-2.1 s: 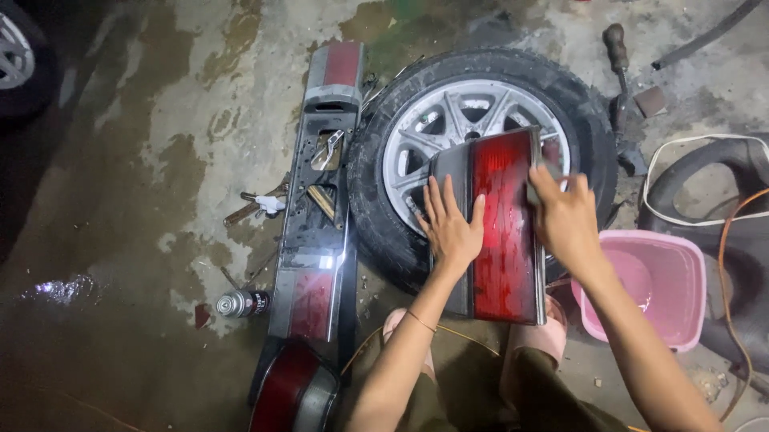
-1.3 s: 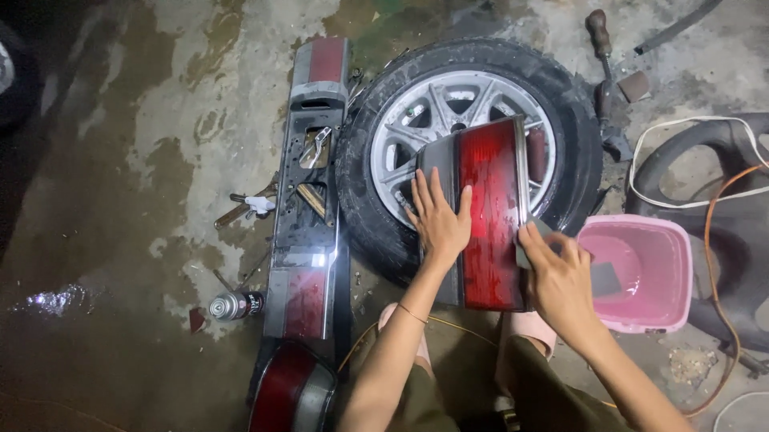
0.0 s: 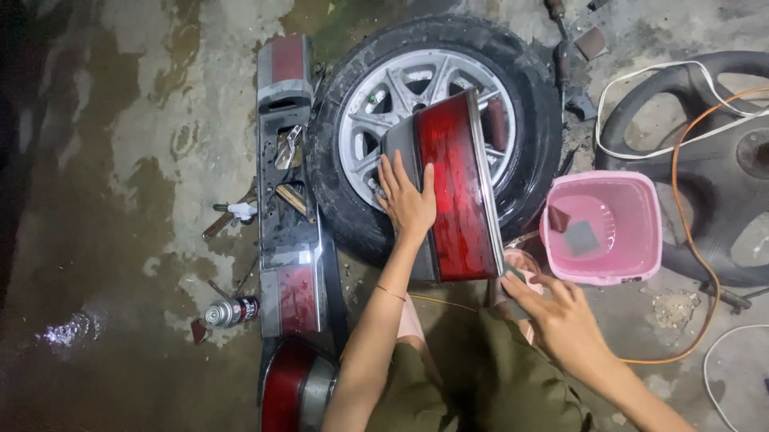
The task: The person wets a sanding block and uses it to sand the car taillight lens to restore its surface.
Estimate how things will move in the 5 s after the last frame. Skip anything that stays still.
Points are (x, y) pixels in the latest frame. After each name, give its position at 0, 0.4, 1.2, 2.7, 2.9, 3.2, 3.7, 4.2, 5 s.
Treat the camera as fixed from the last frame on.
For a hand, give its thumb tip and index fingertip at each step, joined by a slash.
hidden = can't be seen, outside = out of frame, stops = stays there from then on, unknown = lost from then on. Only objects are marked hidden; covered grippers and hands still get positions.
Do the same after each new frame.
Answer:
small gray sanding block: (514, 281) (594, 226) (481, 216) (482, 114) (478, 95) (471, 102) (479, 122) (486, 195) (486, 179)
right hand: (524, 323)/(510, 280) (602, 224)/(599, 203) (488, 255)/(471, 217) (469, 140)/(468, 113) (470, 104)/(475, 97) (468, 110)/(475, 101) (470, 148)/(469, 120) (480, 217)/(474, 183) (481, 199)/(473, 170)

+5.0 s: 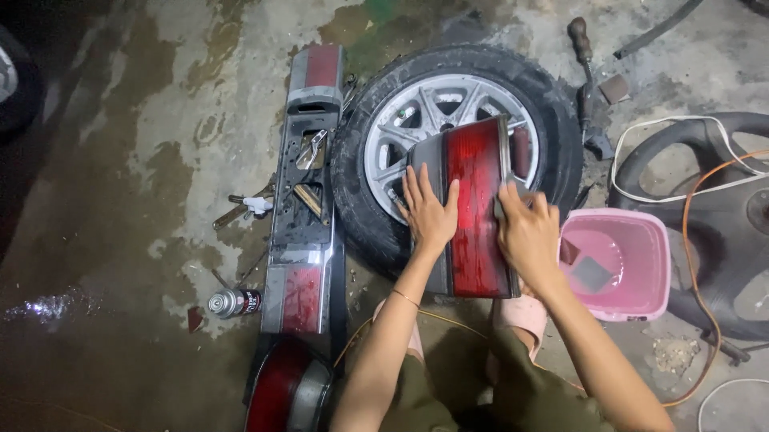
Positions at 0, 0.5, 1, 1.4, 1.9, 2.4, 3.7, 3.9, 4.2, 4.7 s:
small gray sanding block: (511, 198) (519, 270) (519, 264) (517, 260) (525, 287) (516, 196) (515, 135) (513, 135) hidden hidden
right hand: (503, 217)/(499, 188) (525, 305)/(516, 263) (529, 291)/(515, 262) (523, 296)/(511, 254) (514, 325)/(517, 282) (512, 217)/(502, 188) (509, 157)/(502, 141) (507, 154)/(506, 138) (497, 111)/(518, 112) (493, 106)/(516, 105)

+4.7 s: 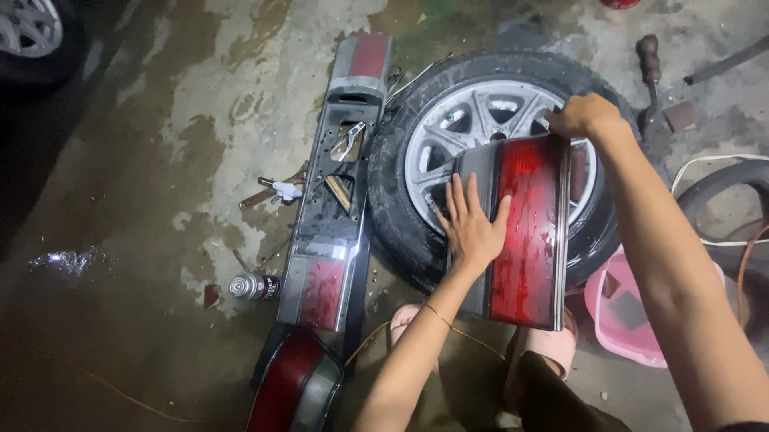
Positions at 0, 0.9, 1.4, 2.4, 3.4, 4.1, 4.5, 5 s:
small gray sanding block: hidden (566, 188) (564, 170) (561, 138) (569, 136) (571, 137) (574, 146) (573, 171)
right hand: (548, 119)/(571, 121) (554, 195)/(556, 184) (549, 126)/(569, 125) (551, 140)/(553, 136) (564, 128)/(573, 153) (563, 129)/(572, 150) (566, 141)/(579, 164) (563, 177)/(566, 176)

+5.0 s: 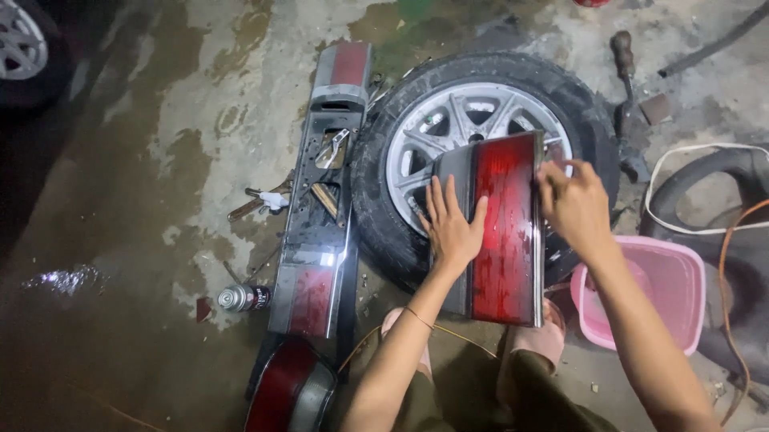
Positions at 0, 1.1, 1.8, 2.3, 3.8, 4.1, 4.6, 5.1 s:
small gray sanding block: (552, 169) (545, 140) (547, 140) (551, 236) hidden (546, 206) (625, 280) (599, 243)
right hand: (542, 176)/(545, 174) (534, 149)/(539, 151) (532, 154)/(536, 139) (536, 255)/(541, 227) (530, 142)/(540, 137) (536, 219)/(534, 205) (618, 277)/(633, 285) (584, 232)/(600, 234)

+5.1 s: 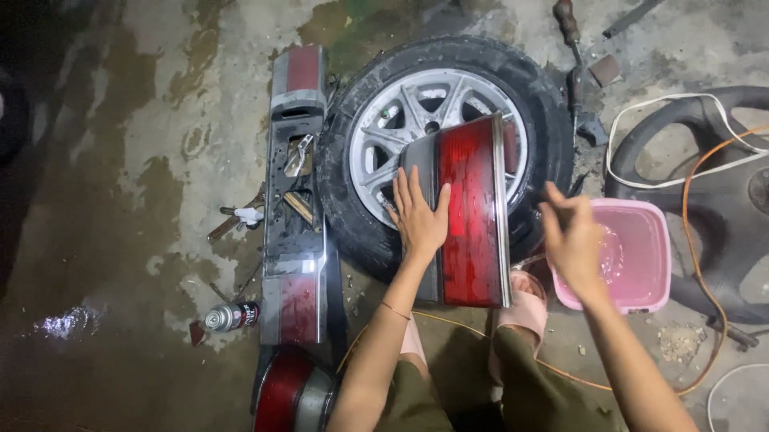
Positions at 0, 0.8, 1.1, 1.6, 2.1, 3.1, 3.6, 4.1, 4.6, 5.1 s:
small gray sanding block: (558, 215) (497, 191) (501, 152) (500, 169) (491, 117) (497, 161) (504, 170) (510, 291) (506, 172) (503, 194)
right hand: (543, 207)/(558, 206) (494, 234)/(488, 193) (486, 186)/(497, 149) (482, 176)/(488, 151) (485, 119)/(490, 116) (484, 171)/(484, 154) (485, 176)/(486, 157) (508, 326)/(501, 296) (489, 178)/(489, 165) (488, 209)/(487, 195)

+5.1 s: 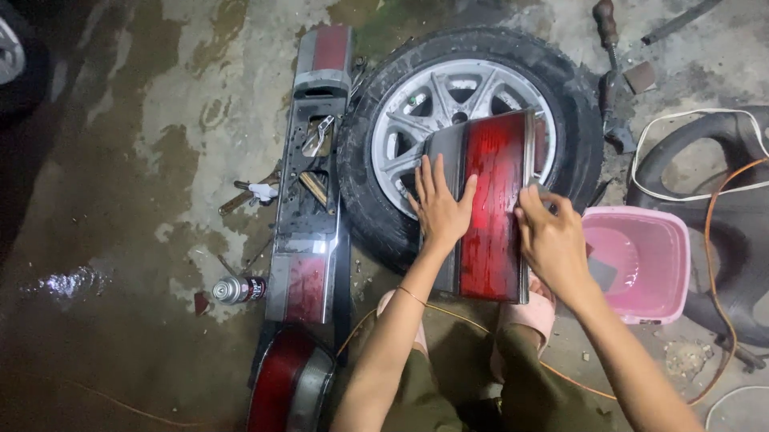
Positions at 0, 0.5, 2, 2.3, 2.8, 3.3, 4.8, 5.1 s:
small gray sanding block: (535, 196) (532, 117) (609, 248) (526, 224) (524, 157) hidden (526, 230) (532, 143)
right hand: (518, 209)/(517, 195) (524, 117)/(532, 118) (623, 241)/(620, 252) (518, 273)/(517, 228) (510, 198)/(517, 159) (517, 122)/(520, 112) (524, 267)/(518, 230) (524, 166)/(524, 145)

